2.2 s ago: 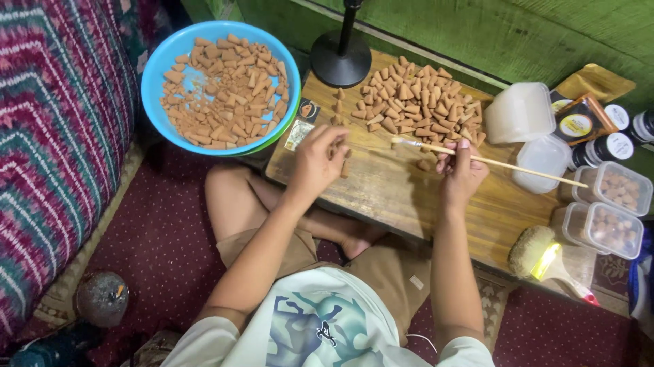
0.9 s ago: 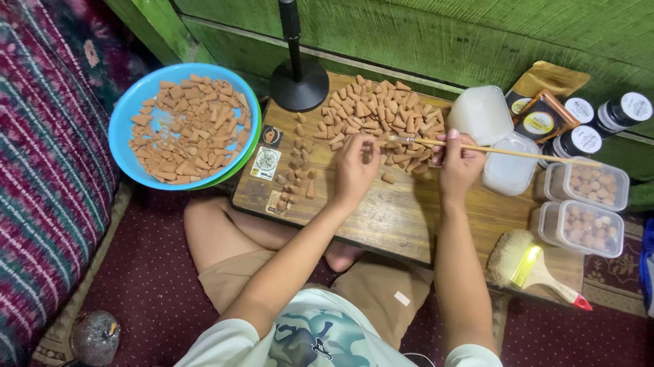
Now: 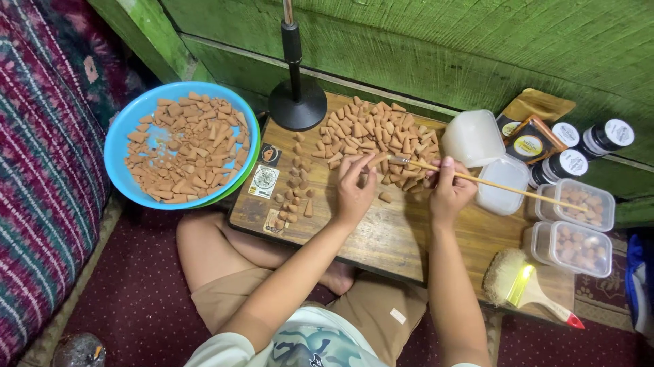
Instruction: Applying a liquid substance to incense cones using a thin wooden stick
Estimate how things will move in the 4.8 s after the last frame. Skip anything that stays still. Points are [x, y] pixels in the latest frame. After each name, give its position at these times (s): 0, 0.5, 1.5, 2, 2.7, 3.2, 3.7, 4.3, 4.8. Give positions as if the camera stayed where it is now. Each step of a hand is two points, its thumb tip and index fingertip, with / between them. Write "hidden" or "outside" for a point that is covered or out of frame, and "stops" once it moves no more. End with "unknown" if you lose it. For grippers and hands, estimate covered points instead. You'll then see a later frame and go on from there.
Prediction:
thin long-handled wooden brush: [486, 182] [471, 173] [484, 174] [484, 177] [477, 173] [479, 178] [474, 175] [477, 179] [467, 171]
brown incense cone: [379, 159] [374, 162] [380, 178] [375, 171] stops
left hand: [374, 170]/[376, 157] [370, 168]/[379, 165] [382, 185]/[379, 174] [380, 178]/[382, 167] [379, 170]/[376, 163] [377, 171]/[373, 164] [378, 169]/[375, 162] [373, 168]/[371, 158] [370, 172]/[370, 167]
right hand: [450, 157]/[435, 162] [442, 157]/[427, 161] [463, 154]/[445, 159] [454, 160]/[439, 167] [449, 157]/[434, 163] [444, 157]/[431, 163] [450, 158]/[435, 165] [442, 158]/[428, 165] [450, 158]/[435, 166]

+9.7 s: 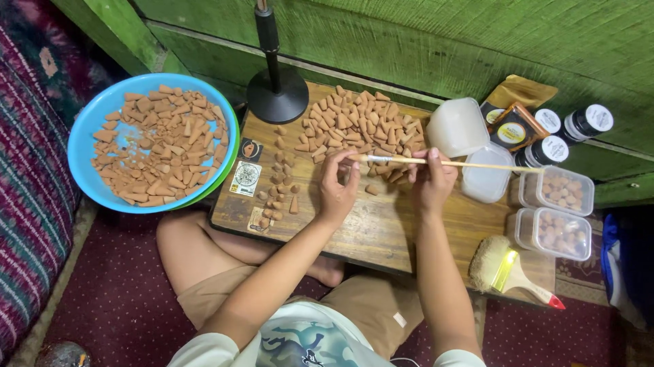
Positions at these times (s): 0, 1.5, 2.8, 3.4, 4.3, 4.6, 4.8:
thin long-handled wooden brush: [452, 164] [459, 168] [465, 173] [457, 167] stops

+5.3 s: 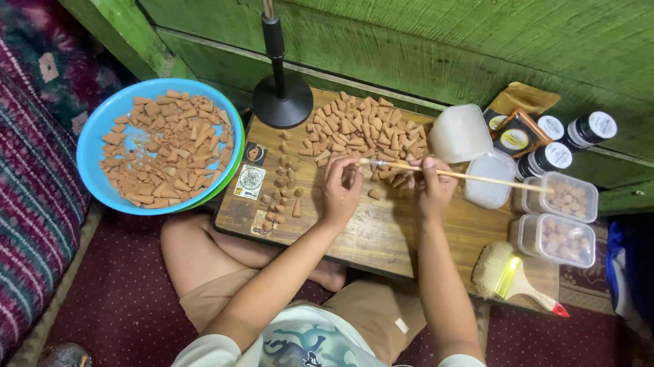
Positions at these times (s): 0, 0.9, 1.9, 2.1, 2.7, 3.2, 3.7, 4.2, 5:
thin long-handled wooden brush: [457, 175] [464, 178] [471, 293] [474, 292] [473, 290] [450, 258] [444, 260] [452, 267] [446, 266]
brown incense cone: [361, 162] [360, 162] [371, 248] [375, 251] [367, 242] [346, 234] [347, 233] [347, 230] [341, 229]
left hand: [360, 168]/[359, 163] [358, 166]/[355, 161] [368, 250]/[368, 243] [374, 253]/[374, 247] [366, 245]/[366, 238] [342, 235]/[343, 230] [346, 234]/[345, 228] [343, 232]/[345, 225] [341, 229]/[341, 223]
right hand: [429, 157]/[417, 161] [429, 156]/[417, 161] [458, 269]/[436, 265] [468, 272]/[447, 267] [444, 253]/[429, 252] [432, 235]/[418, 235] [434, 244]/[416, 242] [417, 235]/[403, 237] [424, 240]/[410, 239]

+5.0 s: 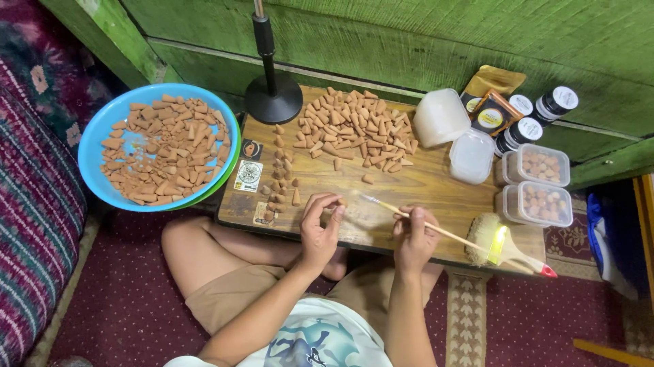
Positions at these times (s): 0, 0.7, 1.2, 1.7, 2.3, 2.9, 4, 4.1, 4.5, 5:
thin long-handled wooden brush: [441, 230] [444, 234] [449, 230] [453, 233] [453, 240] [453, 236] [451, 243] stops
right hand: [418, 210]/[405, 211] [417, 210]/[404, 212] [416, 211]/[401, 221] [419, 212]/[405, 221] [428, 215]/[413, 219] [422, 215]/[409, 224] [427, 218]/[411, 220] [413, 214]/[399, 221] [419, 211]/[405, 216] [419, 216]/[405, 220]

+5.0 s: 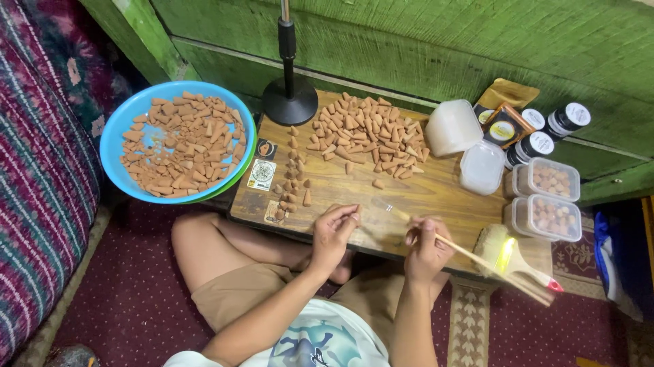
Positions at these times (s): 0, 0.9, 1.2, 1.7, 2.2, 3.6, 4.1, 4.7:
thin long-handled wooden brush: [460, 250] [484, 271] [474, 267] [458, 250] [457, 254] [457, 248] [450, 238] [452, 225]
brown incense cone: [359, 210] [371, 219] [360, 210] [357, 204] [374, 200] [369, 198] [368, 192] [352, 178]
left hand: [357, 216]/[360, 205] [370, 226]/[371, 214] [357, 215]/[361, 204] [359, 210]/[358, 197] [374, 204]/[377, 190] [367, 204]/[372, 195] [367, 196]/[370, 188] [356, 187]/[355, 170]
right hand: [430, 221]/[415, 224] [452, 240]/[437, 240] [441, 232]/[423, 232] [425, 221]/[412, 217] [434, 231]/[423, 222] [436, 226]/[428, 217] [429, 220]/[420, 215] [425, 199]/[418, 193]

